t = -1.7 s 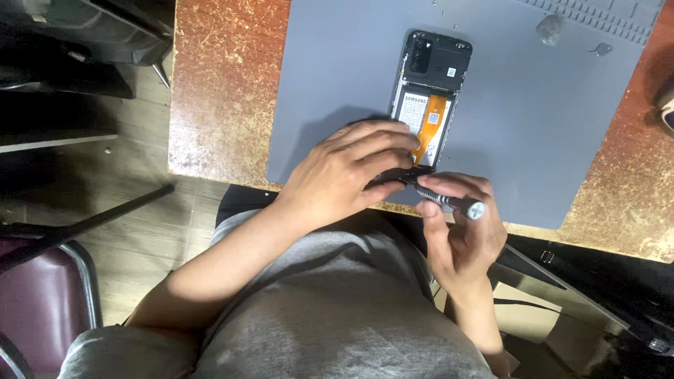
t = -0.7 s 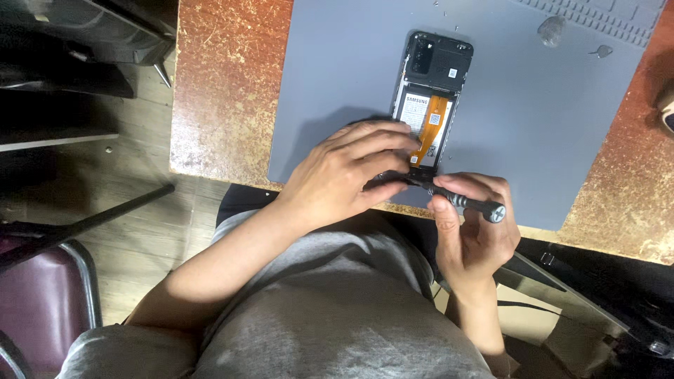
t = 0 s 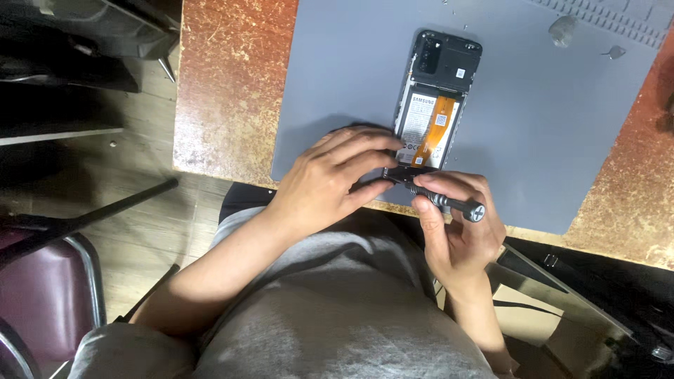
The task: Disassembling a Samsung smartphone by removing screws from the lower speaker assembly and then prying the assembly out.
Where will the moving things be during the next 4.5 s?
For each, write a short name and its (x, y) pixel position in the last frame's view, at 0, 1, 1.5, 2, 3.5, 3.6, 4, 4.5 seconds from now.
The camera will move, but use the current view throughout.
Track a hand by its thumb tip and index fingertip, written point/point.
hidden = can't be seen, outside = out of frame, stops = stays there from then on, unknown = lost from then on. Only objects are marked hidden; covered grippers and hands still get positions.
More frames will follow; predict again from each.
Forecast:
black precision screwdriver with silver cap: (439, 199) (436, 200) (434, 198) (426, 205) (429, 192) (426, 197) (432, 195) (446, 188)
left hand: (393, 183)/(392, 163) (393, 182)/(391, 164) (393, 183)/(391, 165) (392, 184)/(394, 164) (392, 182)/(378, 170) (392, 181)/(378, 171) (392, 182)/(376, 171) (394, 181)/(387, 162)
right hand: (421, 195)/(429, 185) (419, 198)/(426, 184) (416, 197)/(424, 181) (408, 204)/(413, 189) (412, 198)/(428, 181) (413, 197)/(421, 182) (420, 197)/(428, 179) (434, 192)/(443, 173)

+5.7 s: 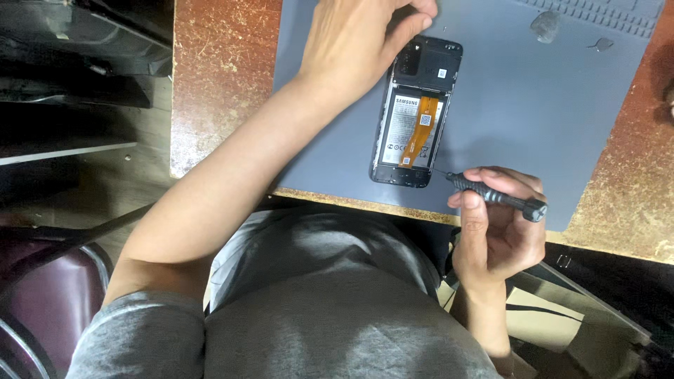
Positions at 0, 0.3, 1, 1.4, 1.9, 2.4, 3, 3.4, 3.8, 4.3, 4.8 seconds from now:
black precision screwdriver with silver cap: (485, 194) (454, 193) (423, 184) (421, 184) (415, 191) (410, 188) (405, 186) (408, 182) (408, 182) (407, 188) (408, 180)
left hand: (423, 20)/(426, 12) (415, 30)/(420, 25) (372, 148)/(371, 140) (373, 153)/(371, 140) (372, 151)/(371, 141) (370, 153)/(370, 141) stops
right hand: (476, 193)/(490, 180) (447, 195)/(458, 181) (411, 183)/(419, 173) (408, 183)/(414, 174) (398, 192)/(407, 184) (398, 191)/(409, 170) (393, 191)/(399, 179) (398, 187)/(400, 172) (395, 184)/(399, 171) (383, 189)/(396, 176) (392, 186)/(406, 172)

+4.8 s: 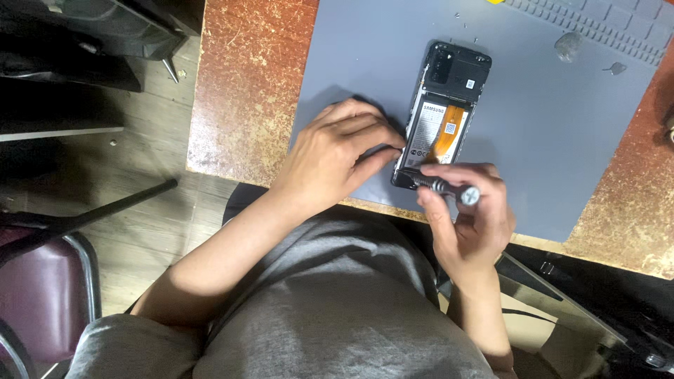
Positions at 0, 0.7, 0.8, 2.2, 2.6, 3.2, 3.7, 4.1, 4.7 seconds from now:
black precision screwdriver with silver cap: (439, 186) (439, 194) (442, 184) (441, 185) (461, 183) (469, 189) stops
right hand: (422, 191)/(439, 179) (412, 194)/(429, 180) (424, 190)/(436, 177) (422, 189)/(436, 175) (450, 188)/(464, 171) (461, 193)/(471, 179) (461, 194)/(469, 182) stops

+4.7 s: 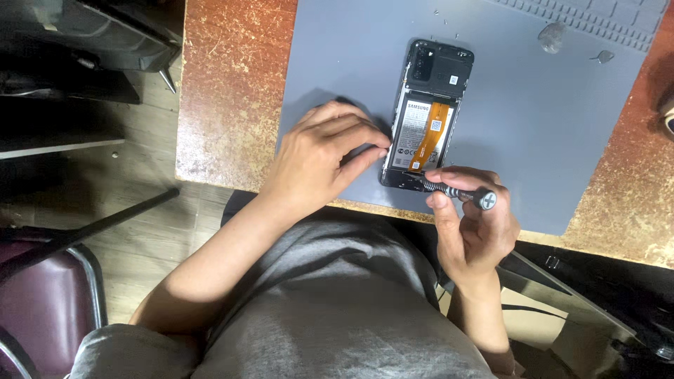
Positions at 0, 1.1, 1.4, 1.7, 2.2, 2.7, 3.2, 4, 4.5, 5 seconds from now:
black precision screwdriver with silver cap: (450, 191) (442, 195) (446, 198) (447, 195) (442, 193) (448, 187) (448, 193) (442, 192) (471, 183) (472, 195)
right hand: (442, 194)/(450, 182) (437, 200)/(443, 186) (424, 194)/(440, 186) (427, 197)/(437, 186) (420, 193)/(440, 182) (435, 193)/(443, 175) (428, 194)/(439, 179) (419, 194)/(438, 179) (457, 187)/(473, 173) (465, 198)/(475, 185)

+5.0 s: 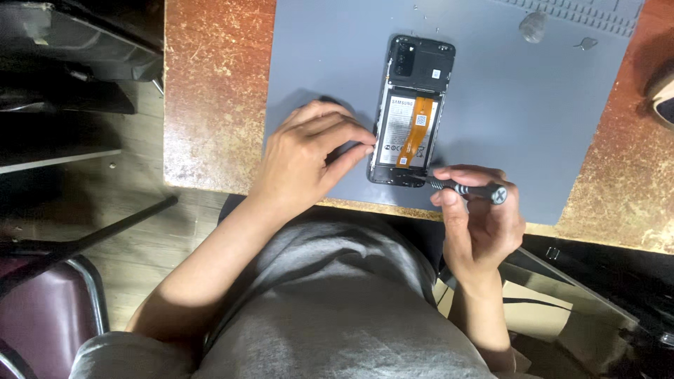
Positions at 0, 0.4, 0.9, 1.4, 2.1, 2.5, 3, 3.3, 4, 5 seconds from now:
black precision screwdriver with silver cap: (459, 188) (458, 190) (455, 192) (455, 195) (447, 195) (456, 189) (448, 199) (442, 193) (449, 195) (454, 188)
right hand: (452, 192)/(461, 178) (449, 193)/(457, 180) (447, 196)/(454, 185) (447, 198)/(454, 189) (436, 196)/(438, 188) (450, 195)/(442, 174) (426, 199)/(435, 181) (434, 200)/(441, 181) (434, 194)/(438, 182) (435, 190)/(453, 174)

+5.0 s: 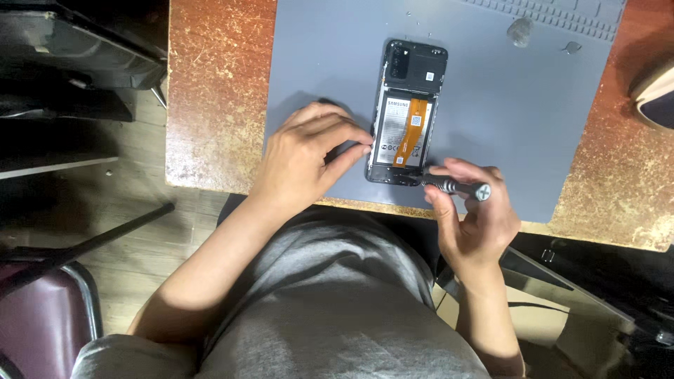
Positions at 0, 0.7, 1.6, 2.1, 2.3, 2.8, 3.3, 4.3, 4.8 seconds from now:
black precision screwdriver with silver cap: (449, 185) (442, 187) (442, 182) (449, 181) (446, 186) (446, 185) (450, 179) (469, 182) (479, 187)
right hand: (430, 187)/(448, 172) (418, 188)/(432, 171) (427, 190)/(434, 174) (436, 186)/(441, 168) (425, 186)/(432, 174) (425, 187)/(439, 174) (437, 185)/(447, 174) (462, 185)/(463, 168) (474, 187)/(475, 173)

